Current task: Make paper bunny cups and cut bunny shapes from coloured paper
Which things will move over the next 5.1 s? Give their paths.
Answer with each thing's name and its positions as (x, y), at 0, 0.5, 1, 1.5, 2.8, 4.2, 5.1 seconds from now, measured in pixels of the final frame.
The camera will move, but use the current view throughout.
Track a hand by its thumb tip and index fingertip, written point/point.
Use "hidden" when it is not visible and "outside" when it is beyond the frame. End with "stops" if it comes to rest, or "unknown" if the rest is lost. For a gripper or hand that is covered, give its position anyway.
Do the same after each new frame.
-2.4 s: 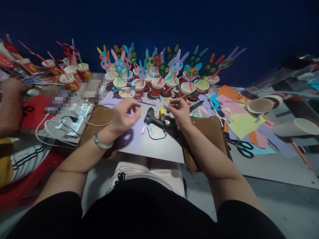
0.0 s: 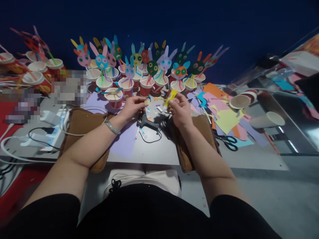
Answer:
yellow glue tube: (171, 98) (207, 96) (163, 107) (162, 108) (164, 106) (162, 109) (164, 108)
small yellow paper cutout: (149, 100) (150, 103) (152, 108) stops
left hand: (149, 104)/(147, 101) (149, 105)/(149, 103) (153, 109)/(152, 108) stops
right hand: (169, 99)/(172, 95) (210, 81)/(206, 96) (156, 112)/(161, 105) (157, 110)/(159, 106) (158, 109)/(162, 103) (157, 112)/(160, 107) (159, 110)/(162, 104)

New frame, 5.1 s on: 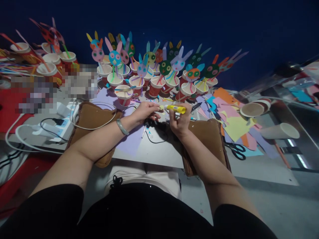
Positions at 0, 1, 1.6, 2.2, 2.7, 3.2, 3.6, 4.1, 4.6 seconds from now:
yellow glue tube: (175, 109) (170, 110) (159, 107) stops
small yellow paper cutout: (161, 108) (160, 108) (153, 98) (142, 140) (156, 156) (163, 139) (157, 128) (154, 126) (147, 130)
left hand: (161, 109)/(162, 109) (161, 110)/(161, 110) (153, 98)/(154, 98) (139, 142)/(139, 140) (155, 157)/(154, 150) (155, 141)/(164, 138) (153, 134)/(160, 130) (155, 130)/(149, 126) (149, 132)/(144, 129)
right hand: (169, 111)/(173, 105) (166, 113)/(169, 108) (156, 117)/(155, 104) unknown

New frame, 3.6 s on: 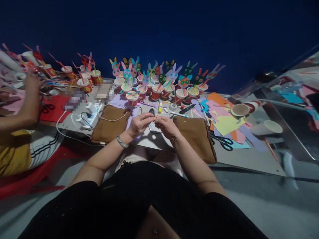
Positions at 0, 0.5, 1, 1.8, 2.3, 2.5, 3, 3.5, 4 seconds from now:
red paper cup with yellow-faced bunny: (132, 99) (132, 99) (132, 99) (132, 99) (132, 99) (132, 99) (132, 99) (132, 99) (141, 99)
small yellow paper cutout: (155, 118) (153, 117) (148, 119) (144, 124) (142, 118) (141, 117) (133, 110) (122, 95) (131, 95)
left hand: (151, 121)/(156, 119) (152, 119)/(150, 118) (149, 120)/(146, 119) (144, 125)/(143, 125) (143, 120)/(140, 119) (142, 119)/(139, 118) (133, 111)/(131, 112) (124, 96)/(121, 96) (131, 96)/(131, 96)
right hand: (154, 120)/(158, 123) (153, 115)/(155, 119) (148, 119)/(151, 122) (145, 125)/(146, 126) (141, 116)/(146, 118) (141, 115)/(145, 117) (139, 108)/(143, 106) (133, 98)/(134, 95) (141, 96)/(143, 98)

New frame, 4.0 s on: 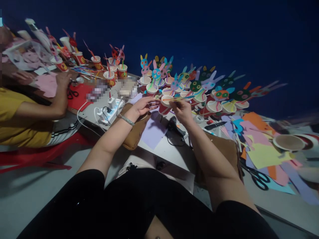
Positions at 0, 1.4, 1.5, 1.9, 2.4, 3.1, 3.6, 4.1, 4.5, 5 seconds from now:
red paper cup with yellow-faced bunny: (166, 104) (177, 118) stops
small yellow paper cutout: (157, 98) (169, 112) stops
left hand: (157, 99)/(156, 99) (172, 113)/(165, 110) (172, 113)/(165, 110) (173, 113)/(164, 111) (173, 114)/(164, 111) (173, 114)/(166, 108) (174, 113)/(166, 112) (174, 113)/(167, 112) (172, 111)/(168, 111) (175, 114)/(168, 113)
right hand: (169, 101)/(168, 103) (184, 113)/(186, 121) stops

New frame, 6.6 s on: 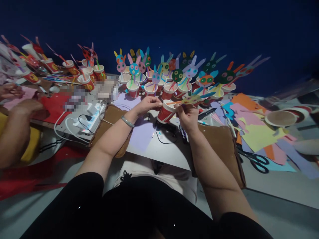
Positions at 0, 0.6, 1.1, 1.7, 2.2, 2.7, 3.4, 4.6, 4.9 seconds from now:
small yellow paper cutout: (161, 104) (162, 104) (161, 104) (161, 104) (161, 102) (157, 103) (154, 107) stops
left hand: (166, 104)/(160, 105) (166, 105)/(160, 105) (165, 104)/(159, 105) (165, 104)/(160, 105) (164, 108)/(162, 100) (167, 120)/(169, 105) (166, 121)/(167, 103) (165, 121)/(166, 104) (167, 121)/(169, 105)
right hand: (176, 103)/(178, 112) (175, 102)/(180, 111) (177, 103)/(179, 112) (176, 103)/(180, 112) (177, 102)/(180, 112) (171, 107)/(173, 112) (172, 111)/(172, 108) (168, 110)/(168, 109) (168, 109)/(170, 109)

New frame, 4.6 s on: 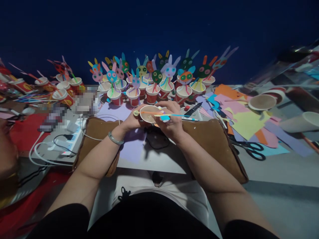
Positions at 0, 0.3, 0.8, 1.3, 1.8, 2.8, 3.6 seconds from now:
red paper cup with yellow-faced bunny: (149, 116) (150, 115) (153, 117) (153, 115) (155, 117) (157, 119) (149, 111)
left hand: (152, 126)/(150, 108) (154, 126)/(153, 108) (156, 128)/(158, 107) (155, 127)/(157, 112) (156, 128)/(158, 115) (157, 131)/(158, 118) (152, 122)/(151, 103)
right hand: (151, 115)/(152, 112) (152, 113)/(154, 112) (152, 112)/(159, 114) (153, 110)/(157, 112) (159, 105)/(160, 107) (158, 106)/(158, 106) (159, 110)/(160, 107)

